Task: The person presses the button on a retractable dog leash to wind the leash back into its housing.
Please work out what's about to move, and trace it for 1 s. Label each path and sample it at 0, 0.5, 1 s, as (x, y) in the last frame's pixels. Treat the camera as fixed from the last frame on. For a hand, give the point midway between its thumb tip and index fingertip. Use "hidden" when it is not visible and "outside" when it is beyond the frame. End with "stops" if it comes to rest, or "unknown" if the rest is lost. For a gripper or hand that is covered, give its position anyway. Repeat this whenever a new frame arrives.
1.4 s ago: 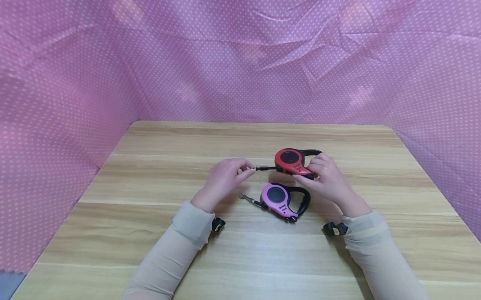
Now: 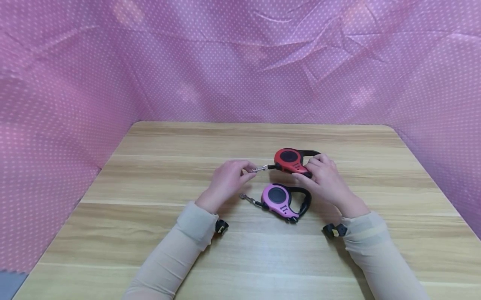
red retractable dog leash: (294, 162) (292, 164) (288, 172)
left hand: (253, 173) (251, 177) (250, 182)

